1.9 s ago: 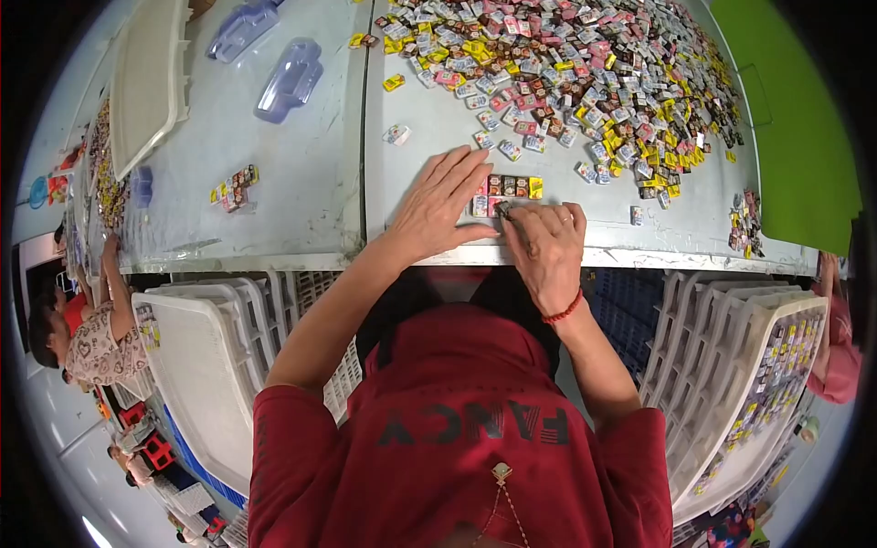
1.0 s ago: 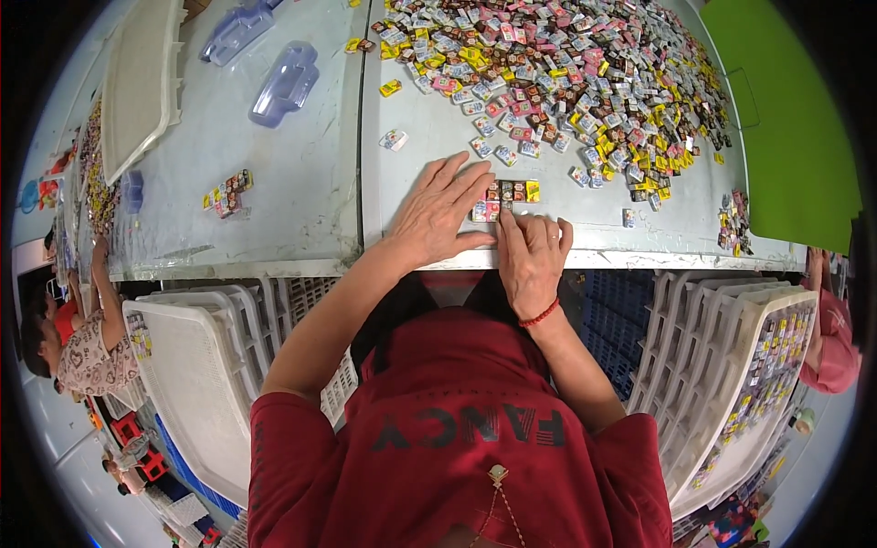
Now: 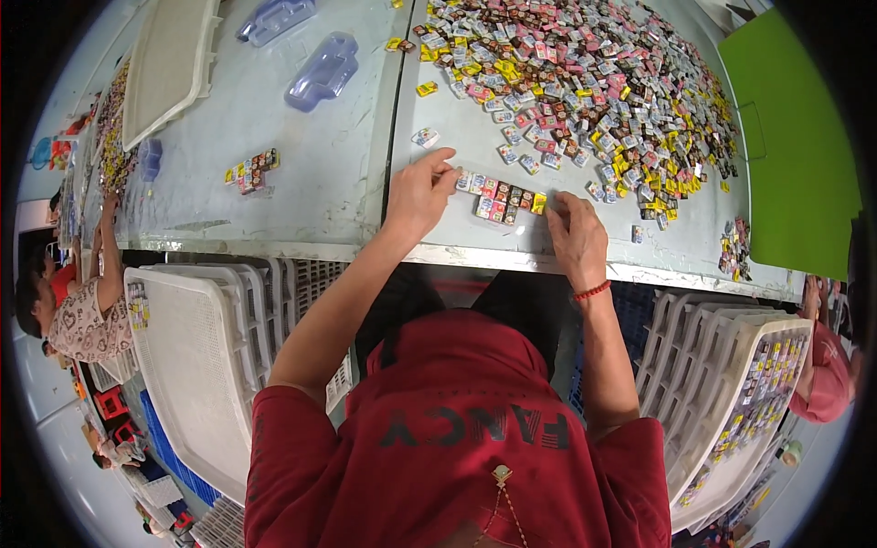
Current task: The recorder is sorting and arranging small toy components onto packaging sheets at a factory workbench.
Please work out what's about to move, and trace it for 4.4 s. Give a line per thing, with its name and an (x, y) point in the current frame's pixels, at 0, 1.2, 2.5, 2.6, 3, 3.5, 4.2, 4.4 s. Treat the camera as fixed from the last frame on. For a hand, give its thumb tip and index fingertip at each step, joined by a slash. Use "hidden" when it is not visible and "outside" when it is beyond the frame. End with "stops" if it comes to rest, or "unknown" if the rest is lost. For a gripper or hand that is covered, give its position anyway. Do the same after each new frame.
clear blister tray filled with small packets: (500, 197) (250, 171) (256, 167) stops
stack of bluish blister trays: (322, 71) (322, 71) (340, 75) (339, 78) (340, 70) (336, 77) stops
left hand: (454, 174)/(451, 156) (228, 173)/(223, 169) (357, 94)/(357, 90) (353, 95)/(357, 90) (334, 77)/(336, 75) (325, 59)/(325, 54) (543, 192)/(551, 176) (527, 189)/(534, 177)
right hand: (552, 210)/(560, 197) (298, 134)/(299, 129) (430, 198)/(428, 185) (430, 199)/(426, 186) (428, 199)/(426, 185) (581, 210)/(594, 186) (596, 218)/(605, 199) (558, 206)/(568, 187)

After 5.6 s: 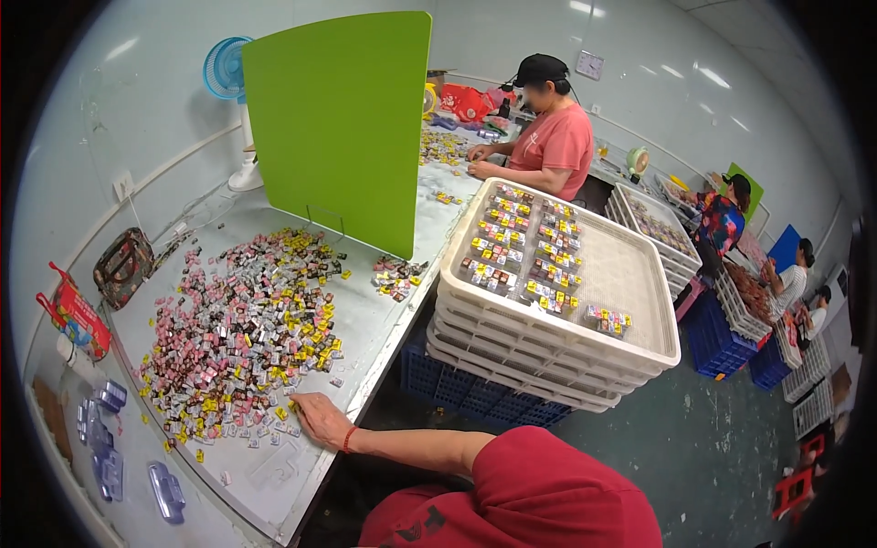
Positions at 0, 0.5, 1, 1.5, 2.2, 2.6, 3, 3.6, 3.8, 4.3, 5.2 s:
clear plastic blister tray: (273, 466) (273, 466) (273, 466) (279, 467) (248, 460) stops
left hand: outside outside outside (316, 470)/(291, 456) (307, 439)/(300, 431) (292, 432)/(285, 422) (289, 418)/(284, 405) (294, 420)/(289, 404) stops
right hand: (299, 412)/(292, 395) (301, 416)/(295, 400) (318, 399)/(312, 386) (322, 409)/(312, 399) (319, 413)/(311, 405) (322, 407)/(312, 397) (315, 411)/(303, 400) (315, 411)/(305, 397) (314, 411)/(303, 398) (315, 415)/(304, 397) (317, 408)/(309, 395)

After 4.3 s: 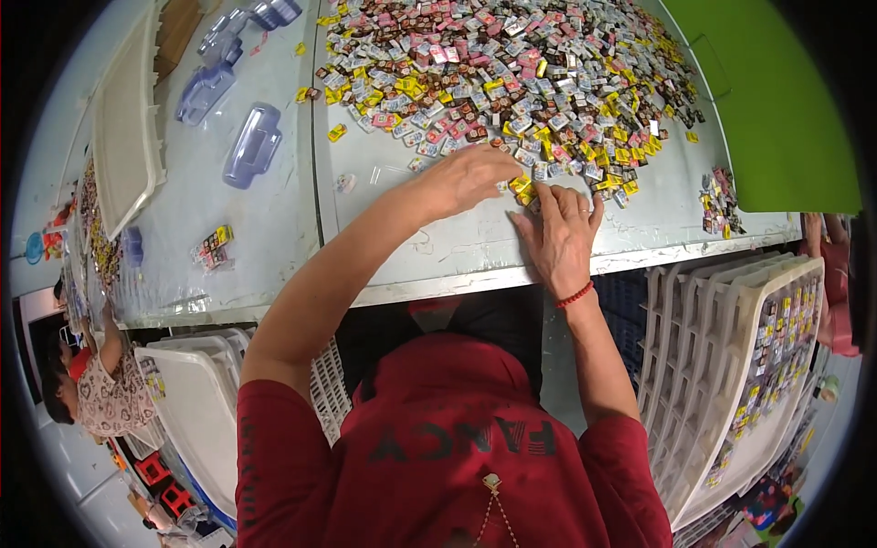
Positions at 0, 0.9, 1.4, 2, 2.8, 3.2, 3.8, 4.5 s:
clear plastic blister tray: (397, 183) (397, 183) (397, 183) (397, 183) (414, 205) (424, 205) (418, 209) (418, 209)
small yellow packet: (528, 195) (536, 198) (542, 202) (411, 185) (420, 198) (427, 198) (489, 227) (489, 227)
small yellow packet: (519, 182) (526, 187) (466, 179) (387, 175) (409, 198) (415, 198) (474, 230) (474, 230)
left hand: (496, 193)/(514, 172) (507, 195)/(523, 171) (535, 206)/(543, 191) (392, 183)/(395, 163) (410, 215)/(411, 193) (420, 234)/(415, 192) (388, 138)/(393, 124) (377, 192)/(384, 174)
right hand: (526, 213)/(539, 187) (536, 210)/(546, 191) (548, 212)/(553, 192) (432, 192)/(429, 170) (433, 216)/(434, 189) (409, 247)/(440, 197) (482, 188)/(477, 166) (424, 102)/(425, 102)

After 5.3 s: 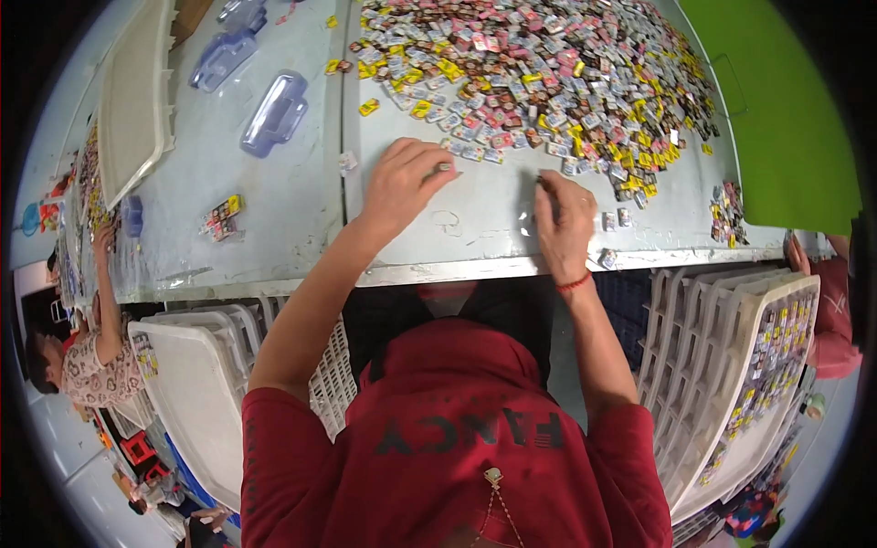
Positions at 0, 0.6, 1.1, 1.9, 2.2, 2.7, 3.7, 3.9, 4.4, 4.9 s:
clear plastic blister tray: (445, 192) (445, 192) (445, 192) (510, 207) (509, 206) (510, 205) (525, 201) (522, 201) (510, 191) (508, 202)
small yellow packet: (519, 215) (519, 215) (519, 215) (519, 215) (517, 211) (516, 195) hidden hidden (529, 185) (529, 185)
small pink packet: (445, 167) (477, 193) (508, 196) (502, 186) (499, 188) hidden hidden hidden hidden hidden
small brown packet: (541, 179) (570, 168) (535, 193) (525, 192) (527, 191) (527, 191) hidden hidden hidden hidden
left hand: (450, 176)/(446, 163) (480, 202)/(476, 187) (505, 204)/(507, 189) (503, 205)/(501, 193) (496, 205)/(495, 195) (496, 204)/(499, 191) (524, 212)/(538, 187) (525, 210)/(536, 182) (502, 186)/(520, 166) (510, 200)/(523, 181)
right hand: (539, 189)/(541, 173) (569, 175)/(572, 157) (538, 200)/(545, 188) (531, 205)/(532, 190) (527, 219)/(532, 200) (519, 212)/(528, 200) (544, 193)/(552, 188) (552, 193)/(560, 187) (503, 215)/(509, 201) (542, 206)/(545, 197)

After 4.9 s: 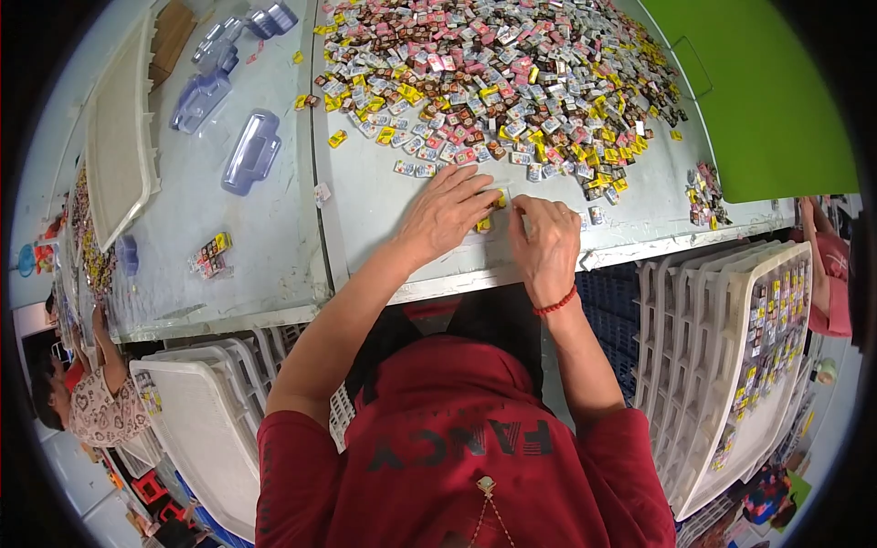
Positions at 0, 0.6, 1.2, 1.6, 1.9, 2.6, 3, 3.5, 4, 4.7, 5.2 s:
clear plastic blister tray: (481, 214) (480, 204) (487, 205) (458, 210) (475, 193) (456, 204) (453, 217) (454, 217) (447, 215) (426, 222) (423, 222)
small yellow packet: (482, 225) (491, 212) (499, 199) (470, 197) hidden hidden hidden hidden hidden hidden hidden
small yellow packet: hidden hidden hidden hidden hidden (601, 182) (491, 181) (491, 187) (465, 192) (439, 207) (444, 205)
left hand: (484, 212)/(494, 192) (473, 206)/(489, 184) (481, 208)/(487, 192) (466, 210)/(475, 187) (488, 241)/(498, 201) (472, 255)/(487, 201) (472, 253)/(468, 177) (469, 230)/(465, 200) (466, 237)/(459, 184) (447, 252)/(435, 182) (450, 251)/(434, 182)
right hand: (514, 214)/(516, 205) (483, 226)/(489, 217) (508, 202)/(508, 192) (519, 235)/(532, 212) (547, 238)/(591, 208) (591, 194)/(596, 179) (499, 195)/(501, 178) (496, 201)/(497, 186) (471, 209)/(471, 197) (453, 218)/(454, 200) (457, 213)/(446, 198)

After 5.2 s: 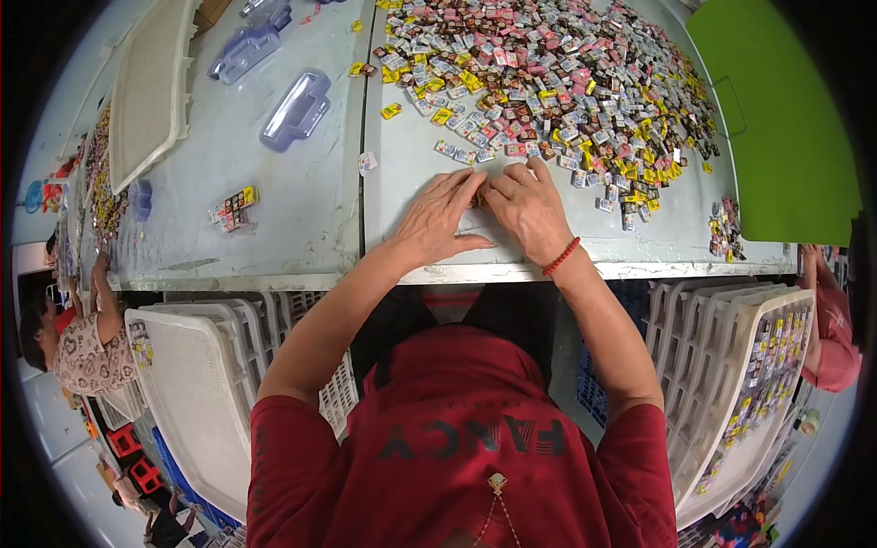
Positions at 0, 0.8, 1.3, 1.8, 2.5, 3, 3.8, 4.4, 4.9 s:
small black packet: hidden hidden hidden (641, 169) (502, 192) (507, 201) (500, 198) stops
small black packet: hidden hidden hidden hidden hidden hidden (623, 209) (615, 221) (617, 230)
left hand: (484, 243)/(481, 172) (474, 243)/(483, 186) (484, 241)/(497, 191) (491, 241)/(495, 203) (493, 251)/(494, 189) (480, 263)/(500, 196) (578, 229)/(586, 217) (589, 237)/(596, 217) (598, 240)/(606, 226)
right hand: (499, 206)/(490, 190) (554, 210)/(559, 193) (646, 188)/(654, 185) (632, 179)/(637, 169) (507, 186)/(508, 177) (512, 227)/(517, 206) (625, 223)/(630, 210) (620, 235)/(626, 218) (616, 239)/(624, 224)

